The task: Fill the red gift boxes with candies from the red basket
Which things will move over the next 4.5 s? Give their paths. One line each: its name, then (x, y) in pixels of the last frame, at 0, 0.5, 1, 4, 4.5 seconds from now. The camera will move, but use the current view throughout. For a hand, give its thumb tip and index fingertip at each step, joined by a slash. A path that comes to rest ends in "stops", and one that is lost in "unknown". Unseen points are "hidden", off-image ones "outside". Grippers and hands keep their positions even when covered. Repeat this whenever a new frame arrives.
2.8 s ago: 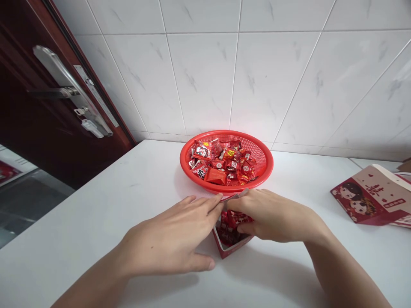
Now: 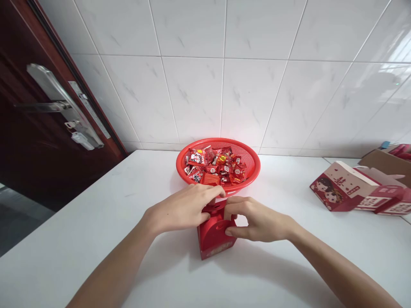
small red gift box filled with candies: (216, 233) (236, 229) (250, 233) hidden hidden
left hand: (205, 212)/(215, 212) (229, 227)/(226, 227) (243, 221)/(242, 222) unknown
right hand: (229, 232)/(234, 232) (239, 218)/(237, 205) (238, 246)/(237, 199) (249, 253)/(242, 264) (250, 254)/(243, 266)

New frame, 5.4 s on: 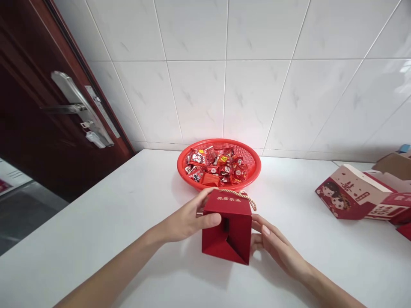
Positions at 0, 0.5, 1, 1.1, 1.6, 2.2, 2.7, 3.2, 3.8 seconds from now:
red gift box with gold emblem and rope handles: (227, 226) (261, 234) (264, 213) (268, 218) (257, 231) (254, 214) (238, 190) (241, 203) (244, 197)
left hand: (223, 216)/(230, 193) (249, 212)/(257, 201) (228, 184)/(251, 171) (230, 194)/(247, 164) (245, 217)/(251, 198) (246, 189)/(247, 179) (223, 167)/(223, 162) (223, 188)/(209, 201) (226, 185)/(236, 164)
right hand: (259, 224)/(239, 217) (270, 210)/(254, 217) (270, 182)/(262, 198) (268, 177)/(260, 190) (241, 182)/(239, 180) (262, 167)/(251, 172) (261, 186)/(241, 163) (257, 187)/(245, 168) (258, 169)/(250, 167)

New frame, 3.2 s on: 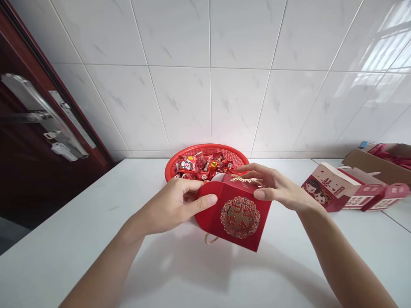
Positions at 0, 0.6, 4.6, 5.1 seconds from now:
red gift box with gold emblem and rope handles: (235, 211) (237, 205) (198, 236) (217, 238)
left hand: (216, 197)/(202, 213) (219, 195)/(228, 171) (197, 244)/(191, 239) (215, 246)/(217, 254)
right hand: (250, 193)/(236, 174) (249, 176)/(241, 173) (230, 226)/(228, 230) (215, 219)/(211, 207)

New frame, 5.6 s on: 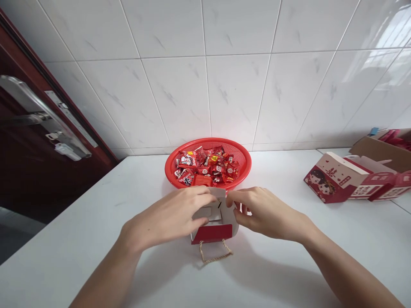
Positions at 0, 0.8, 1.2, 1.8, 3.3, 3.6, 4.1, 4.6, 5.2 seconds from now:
red gift box with gold emblem and rope handles: (214, 222) (215, 223) (216, 225) (217, 227) (214, 237) stops
red candy with round white label: hidden hidden hidden hidden hidden hidden hidden (218, 169) (208, 155)
right hand: (240, 211)/(231, 214) (245, 222)/(227, 208) (248, 228)/(228, 209) (239, 243)/(224, 208) (221, 176)/(215, 167) (223, 179)/(214, 173) (222, 183)/(215, 182) (219, 171)/(220, 174) (210, 151)/(210, 154)

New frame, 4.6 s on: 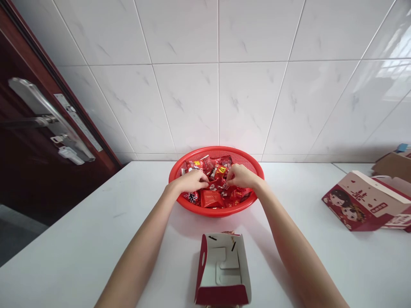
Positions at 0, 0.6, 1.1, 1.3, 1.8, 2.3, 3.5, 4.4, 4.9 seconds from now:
red candy with round white label: (227, 182) (218, 167) (218, 167) (221, 170) (233, 176) (234, 178) (233, 177) (234, 177) (238, 175)
left hand: (209, 184)/(208, 189) (214, 171)/(218, 167) (217, 163)/(216, 159) (219, 166)/(219, 161) (219, 183)/(221, 176) (212, 206)/(218, 190) (206, 187)/(214, 181) (205, 170)/(207, 164) (209, 174)/(208, 162)
right hand: (228, 184)/(229, 187) (221, 164)/(220, 167) (222, 170)/(221, 166) (222, 174)/(222, 172) (232, 176)/(236, 176) (234, 179)/(239, 178) (234, 178)/(236, 177) (233, 178)/(238, 178) (238, 176)/(241, 176)

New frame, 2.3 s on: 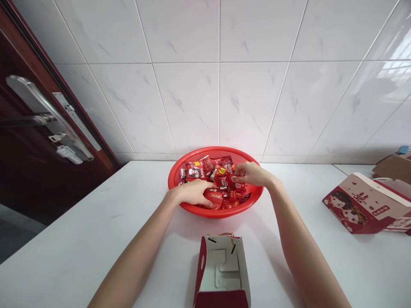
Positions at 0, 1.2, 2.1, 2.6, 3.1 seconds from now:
left hand: (212, 208)/(217, 191) (205, 188)/(213, 181) (204, 171)/(207, 165) (209, 175)/(207, 163) (213, 183)/(211, 177)

